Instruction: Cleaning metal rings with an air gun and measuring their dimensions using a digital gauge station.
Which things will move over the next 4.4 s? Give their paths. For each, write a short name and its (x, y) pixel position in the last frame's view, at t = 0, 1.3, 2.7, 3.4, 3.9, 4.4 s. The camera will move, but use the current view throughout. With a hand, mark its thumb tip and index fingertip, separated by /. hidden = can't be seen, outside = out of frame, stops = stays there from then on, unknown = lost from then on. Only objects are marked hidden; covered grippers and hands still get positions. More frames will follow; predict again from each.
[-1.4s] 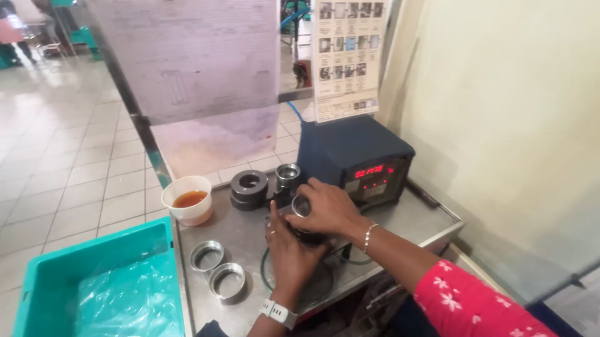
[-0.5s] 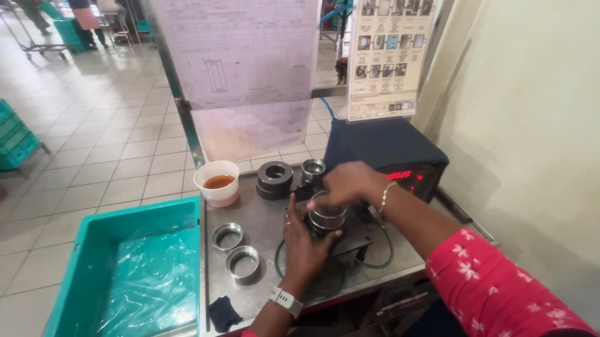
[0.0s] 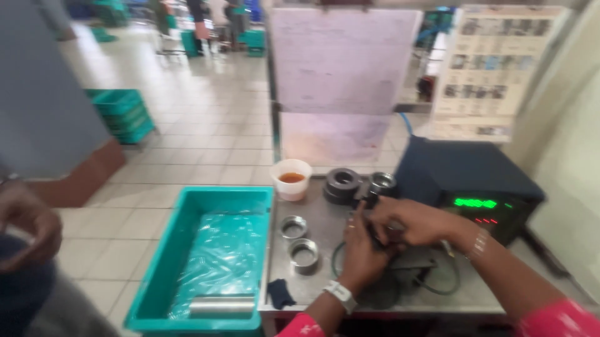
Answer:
shiny metal ring: (391, 229) (375, 209) (377, 208) (388, 218) (389, 220) (392, 215)
left hand: (404, 248)/(360, 201) (392, 238)/(366, 204) (384, 234)/(360, 202) (394, 242)/(374, 214) (385, 244)/(369, 216) (383, 241)/(367, 214)
right hand: (396, 246)/(387, 240) (383, 226)/(368, 193) (370, 221)/(390, 189) (383, 226)/(407, 198) (374, 228)/(403, 194) (376, 224)/(402, 197)

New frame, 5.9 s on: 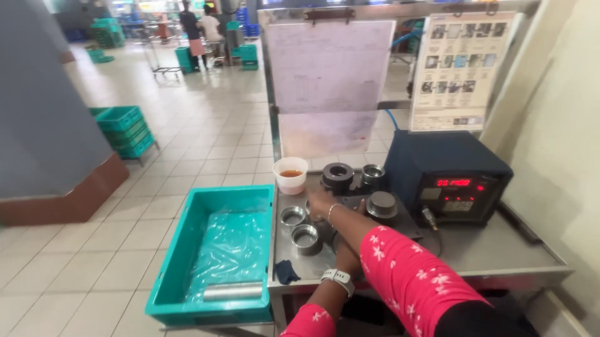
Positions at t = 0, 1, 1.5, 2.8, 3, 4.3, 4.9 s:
left hand: (384, 239)/(375, 214) outside unknown

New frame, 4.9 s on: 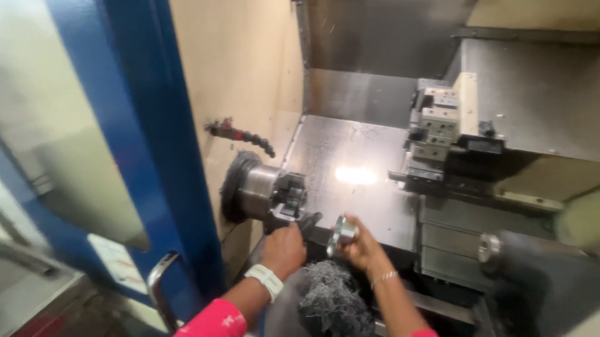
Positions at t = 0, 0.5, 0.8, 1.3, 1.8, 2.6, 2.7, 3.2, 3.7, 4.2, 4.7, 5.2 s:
shiny metal ring: (346, 229) (364, 285) (374, 292) (359, 268) (298, 201) (288, 204) (288, 203) (291, 204) (288, 198) hidden hidden hidden
shiny metal ring: (335, 245) (356, 297) (367, 306) (353, 286) hidden hidden hidden hidden hidden outside outside outside
black air gun with blue trigger: (306, 227) (300, 220) (319, 219) (311, 233) (157, 246) (136, 258) (137, 256) (152, 252) (164, 262) (125, 282) (197, 289) outside
blue sliding lathe door with window: (98, 159) (98, 159) (98, 159) (98, 159) (98, 159) (98, 159) (98, 159) (86, 153) (65, 132) (75, 157) (97, 160) (124, 197)
left hand: (300, 243)/(292, 232) (292, 232)/(288, 230) (312, 233)/(306, 227) (304, 252)/(297, 246) (184, 264)/(171, 240) (166, 267)/(151, 246) (168, 266)/(153, 246) (176, 257)/(162, 236) (189, 281)/(182, 257) (145, 307)/(149, 278) (188, 328)/(209, 284) outside
right hand: (349, 214)/(338, 223) (368, 275)/(355, 278) (378, 288)/(367, 289) (365, 260)/(358, 269) (299, 193)/(300, 198) (291, 201)/(293, 203) (291, 201)/(294, 203) (294, 200)/(297, 202) (294, 201)/(292, 209) outside outside outside

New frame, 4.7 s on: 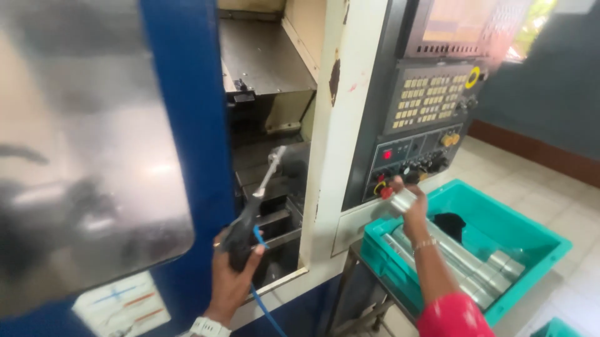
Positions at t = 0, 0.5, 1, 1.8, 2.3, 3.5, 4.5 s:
shiny metal ring: (404, 200) (331, 278) (301, 281) (275, 294) (273, 298) (266, 302) (260, 313)
black air gun with blue trigger: (243, 232) outside outside outside outside outside outside
blue sliding lathe door with window: (103, 168) (150, 192) stops
left hand: (262, 248)/(243, 228) outside outside outside outside outside outside
right hand: (394, 184)/(394, 192) (327, 257)/(325, 266) (293, 272)/(290, 268) (272, 287)/(268, 283) (269, 291)/(265, 288) (244, 284)/(245, 286) (231, 297)/(226, 297)

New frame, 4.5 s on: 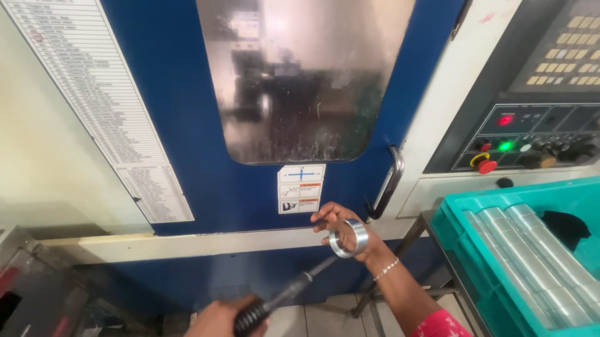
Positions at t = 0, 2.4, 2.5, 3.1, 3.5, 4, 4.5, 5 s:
shiny metal ring: (349, 238) (283, 324) outside outside outside outside outside outside
left hand: (264, 324)/(261, 313) (265, 333)/(254, 304) outside outside outside outside outside outside
right hand: (330, 215)/(323, 215) (279, 326)/outside (178, 308)/outside outside outside outside outside outside

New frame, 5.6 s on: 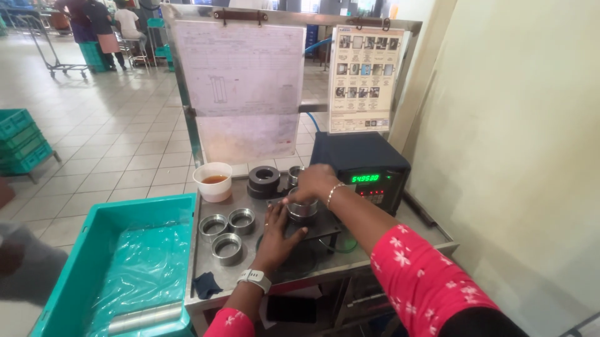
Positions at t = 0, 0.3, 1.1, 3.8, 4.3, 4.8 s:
shiny metal ring: (302, 206) (304, 211) (295, 188) hidden (86, 301) (115, 270)
small dark cloth: (205, 285) (205, 285) (205, 285) (210, 179) (230, 178) (131, 260)
right hand: (284, 197)/(300, 178) (281, 215)/(278, 216) (280, 205)/(294, 178) (210, 186)/(211, 183) (235, 176)/(231, 175) (131, 262)/(132, 246)

